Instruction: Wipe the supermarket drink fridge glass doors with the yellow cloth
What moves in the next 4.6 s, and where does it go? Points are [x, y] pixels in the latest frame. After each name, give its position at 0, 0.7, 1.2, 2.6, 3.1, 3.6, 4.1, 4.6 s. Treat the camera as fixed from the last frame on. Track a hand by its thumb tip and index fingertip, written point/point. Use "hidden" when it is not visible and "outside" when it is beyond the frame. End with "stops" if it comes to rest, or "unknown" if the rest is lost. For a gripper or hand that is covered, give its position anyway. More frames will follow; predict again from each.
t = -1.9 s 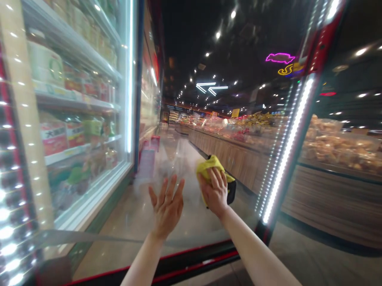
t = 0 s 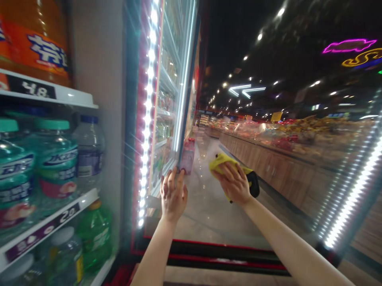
yellow and black cleaning cloth: [234, 172] [208, 151] [192, 165] [167, 213] [174, 186] [193, 171] [213, 173] [230, 186]
left hand: [183, 185]/[183, 170] [166, 186]/[170, 172] [153, 187]/[156, 174] [116, 202]/[125, 186] [129, 197]/[136, 183] [151, 197]/[158, 184] [166, 192]/[171, 178] [184, 190]/[189, 176]
right hand: [221, 180]/[211, 173] [194, 156]/[189, 142] [179, 172]/[170, 160] [152, 227]/[139, 231] [156, 196]/[148, 189] [179, 184]/[169, 175] [200, 186]/[189, 177] [218, 195]/[212, 184]

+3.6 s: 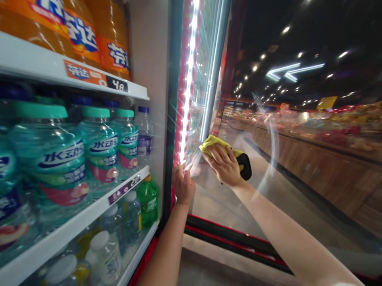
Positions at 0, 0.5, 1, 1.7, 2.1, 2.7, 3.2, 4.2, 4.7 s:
yellow and black cleaning cloth: [225, 156] [246, 160] [263, 175] [294, 205] [323, 208] [324, 209] [339, 206] outside outside
left hand: [186, 176]/[192, 165] [199, 173]/[204, 161] [215, 173]/[221, 161] [247, 180]/[257, 168] [263, 184]/[272, 170] [280, 193]/[294, 180] [300, 207]/[323, 197] [363, 204]/outside [374, 213]/outside
right hand: [211, 167]/[202, 158] [231, 171]/[221, 162] [248, 182]/[243, 171] [278, 202]/[279, 189] [304, 201]/[313, 188] [310, 205]/[311, 190] [326, 206]/[325, 190] outside outside

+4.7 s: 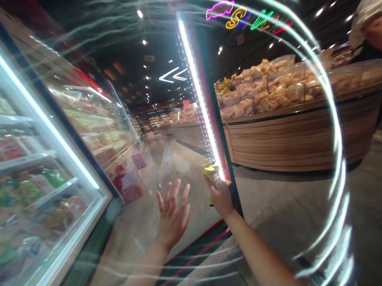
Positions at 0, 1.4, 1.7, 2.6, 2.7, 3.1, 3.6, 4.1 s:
yellow and black cleaning cloth: [215, 181] [214, 181] [214, 204] [202, 216] [204, 206] [195, 221] [185, 225] [164, 244]
left hand: [186, 204]/[188, 186] [180, 224]/[180, 207] [173, 241]/[173, 223] [151, 254]/[151, 238] [147, 256]/[146, 240] [136, 263]/[135, 245] [112, 279]/[106, 264] outside
right hand: [211, 185]/[203, 176] [216, 187]/[212, 172] [212, 202]/[215, 189] [195, 219]/[186, 210] [195, 212]/[189, 199] [187, 227]/[176, 221] [177, 235]/[163, 233] [156, 255]/[138, 261]

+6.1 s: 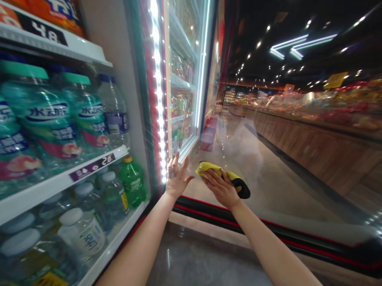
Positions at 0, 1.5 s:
yellow and black cleaning cloth: [223, 178] [194, 177]
left hand: [192, 175]/[188, 157] [158, 179]/[158, 165]
right hand: [213, 183]/[201, 175] [182, 183]/[171, 180]

